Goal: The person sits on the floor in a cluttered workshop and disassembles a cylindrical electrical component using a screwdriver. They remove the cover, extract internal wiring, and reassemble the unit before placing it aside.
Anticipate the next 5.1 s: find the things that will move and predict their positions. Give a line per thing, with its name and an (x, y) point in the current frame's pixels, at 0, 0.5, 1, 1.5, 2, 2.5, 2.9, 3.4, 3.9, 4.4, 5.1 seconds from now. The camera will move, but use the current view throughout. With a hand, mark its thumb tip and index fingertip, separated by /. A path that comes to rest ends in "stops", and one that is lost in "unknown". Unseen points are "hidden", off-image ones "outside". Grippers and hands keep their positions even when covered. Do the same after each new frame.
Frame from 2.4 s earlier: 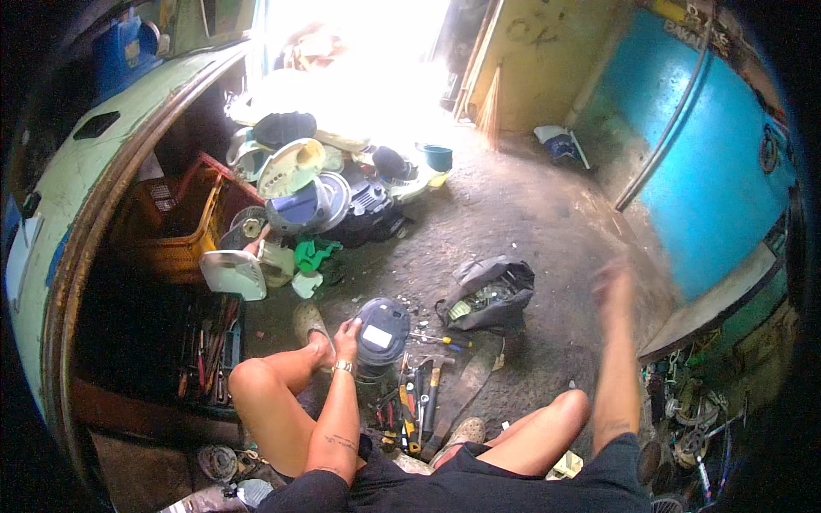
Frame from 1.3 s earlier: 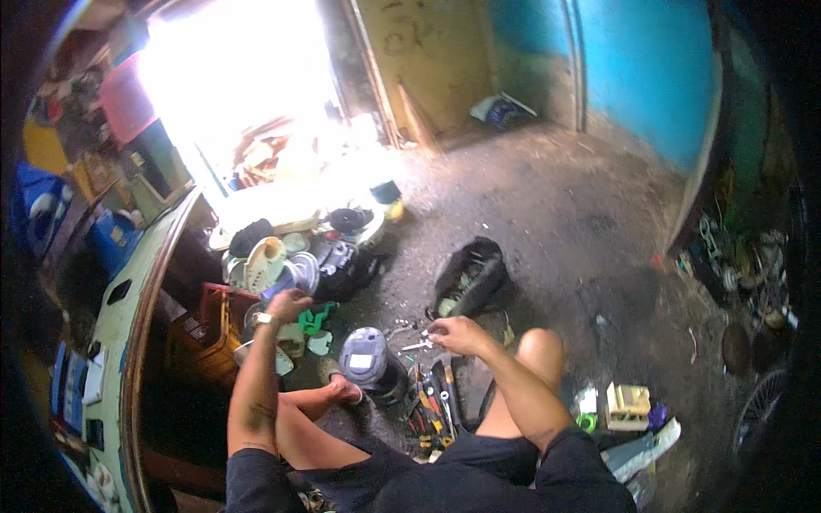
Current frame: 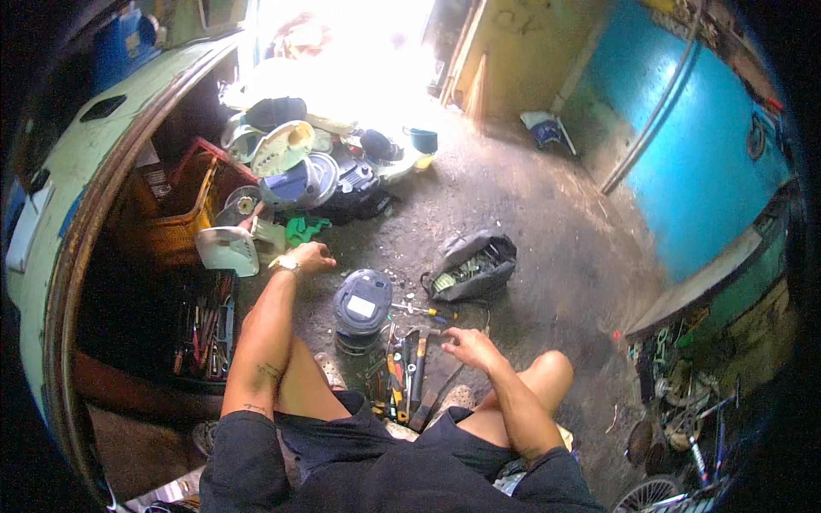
left hand: (334, 263)/(325, 255) (331, 270)/(322, 264) (368, 257)/(358, 246) (340, 267)/(328, 256) (349, 263)/(338, 254) (334, 266)/(325, 256) stops
right hand: (443, 347)/(446, 335) (419, 352)/(417, 337) (420, 343)/(418, 326) (420, 343)/(415, 323) (425, 347)/(419, 328) stops

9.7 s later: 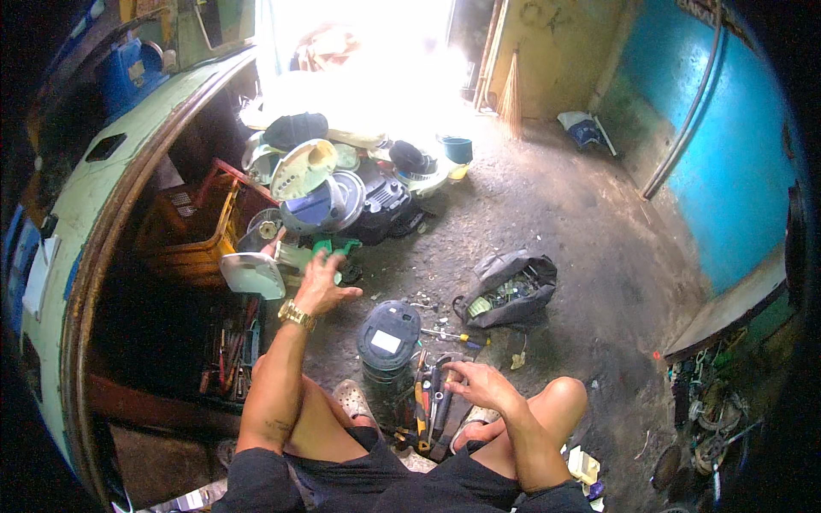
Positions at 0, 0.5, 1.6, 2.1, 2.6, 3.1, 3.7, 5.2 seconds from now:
black and steel coffee maker: (387, 350) (387, 350) (387, 350) (387, 350) (387, 350) (382, 334) (353, 269) (326, 340)
black plastic base cover: (389, 333) (389, 333) (389, 333) (389, 333) (389, 333) (388, 314) (417, 260) (369, 338)
left hand: (357, 292)/(340, 260) (371, 288)/(378, 266) (373, 311)/(364, 288) (374, 309)/(364, 290) (351, 286)/(341, 265) (336, 299)/(327, 278) (321, 272)/(283, 234) (318, 341)/(296, 319)
right hand: (446, 388)/(446, 367) (495, 362)/(513, 295) (448, 387)/(451, 355) (458, 391)/(460, 360) (399, 382)/(395, 350) (383, 344)/(368, 321) (404, 269)/(418, 259) (448, 354)/(447, 347)

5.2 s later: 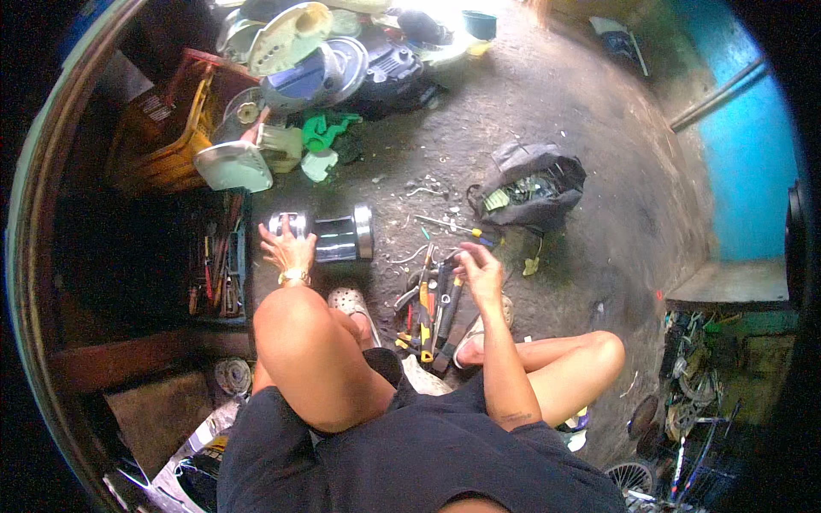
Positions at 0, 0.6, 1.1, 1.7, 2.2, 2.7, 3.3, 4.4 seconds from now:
black and steel coffee maker: (321, 236) (330, 233) (327, 245) (329, 239) (329, 236) (332, 230) (339, 228) (336, 222)
black plastic base cover: (371, 232) (371, 217) (372, 231) (374, 226) (375, 224) (547, 133) stops
claw hammer with yellow and black handle: (425, 305) (425, 305) (424, 299) (396, 226) (389, 201) (413, 223) (427, 299) (429, 304)
left hand: (312, 238)/(285, 214) (317, 227)/(287, 211) (318, 279)/(300, 225) (317, 271)/(300, 218) (315, 266)/(301, 212) (322, 258)/(301, 208) (315, 259)/(301, 209) (322, 242)/(306, 210)
right hand: (463, 256)/(461, 247) (433, 320)/(444, 317) (419, 329)/(435, 320) (393, 267)/(402, 257) (387, 242)/(396, 236) (412, 254)/(422, 251) (429, 320)/(440, 311) (477, 238)/(482, 230)

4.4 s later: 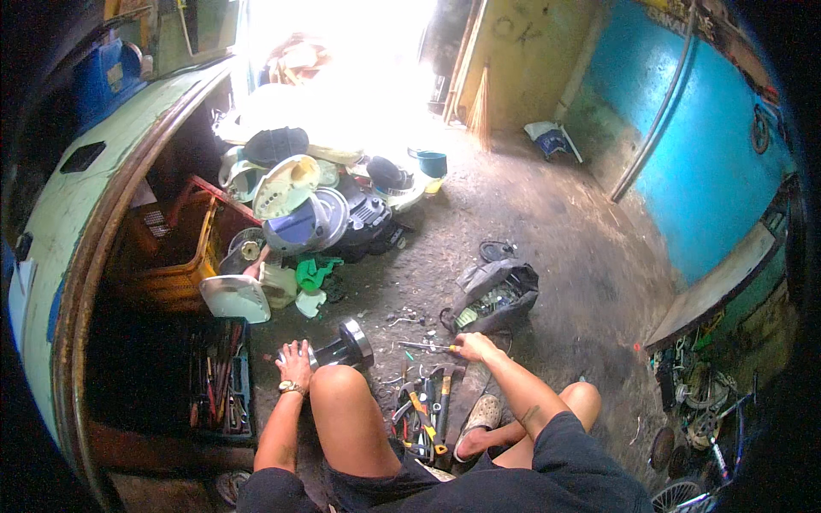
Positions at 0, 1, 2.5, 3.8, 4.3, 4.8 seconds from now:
black and steel coffee maker: (331, 351) (330, 353) (335, 342) (333, 353) (353, 366) (364, 354)
black plastic base cover: (498, 250) (498, 250) (478, 248) (391, 184) stops
left hand: (319, 369)/(303, 341) (314, 363)/(304, 341) (319, 384)/(296, 359) (322, 357)/(293, 336) (316, 380)/(300, 357) (316, 376)/(313, 363)
right hand: (455, 350)/(458, 343) (457, 349)/(459, 342) (465, 256)/(470, 253) (445, 395)/(445, 396) (410, 370)/(401, 375) (410, 344)/(394, 351)

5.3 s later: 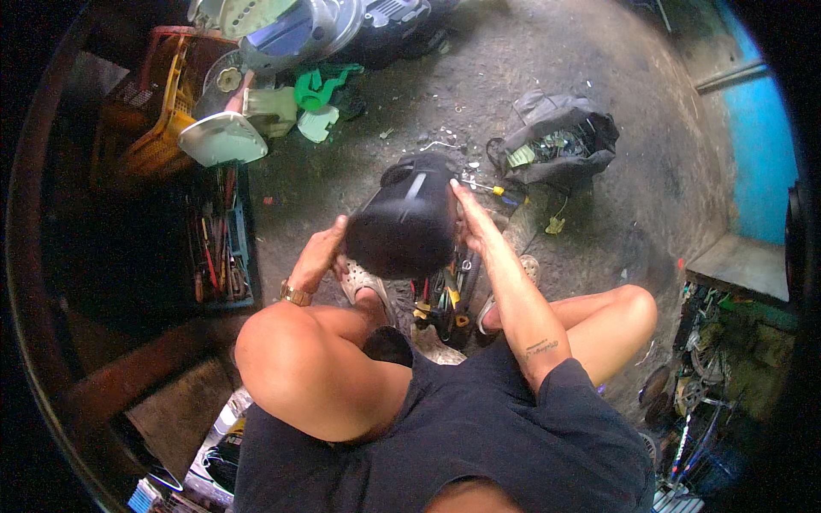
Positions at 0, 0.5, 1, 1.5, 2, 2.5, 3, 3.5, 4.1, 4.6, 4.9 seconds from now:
black and steel coffee maker: (404, 218) (390, 212) (376, 143) (359, 187) (357, 176) (374, 175) (374, 175) (370, 208) (379, 205) stops
red-handled screwdriver: hidden hidden hidden hidden hidden hidden hidden hidden (493, 182) (420, 135) (408, 131)
left hand: (341, 223)/(350, 239) (351, 224)/(342, 202) (340, 172)/(359, 155) (349, 197)/(346, 193) (333, 178)/(329, 169) (310, 175)/(296, 166) (329, 168)/(303, 165) (335, 192)/(326, 186) (341, 191)/(330, 185) (393, 189)/(388, 162) (413, 174)/(403, 166)
right hand: (456, 179)/(452, 186) (439, 192)/(417, 203) (399, 189)/(437, 131) (439, 250)/(446, 228) (468, 276)/(470, 276) (441, 309)/(444, 307) (433, 287)/(438, 288) (435, 277)/(443, 287) (472, 222)/(471, 224) (404, 164)/(424, 127) (398, 145)/(407, 102)

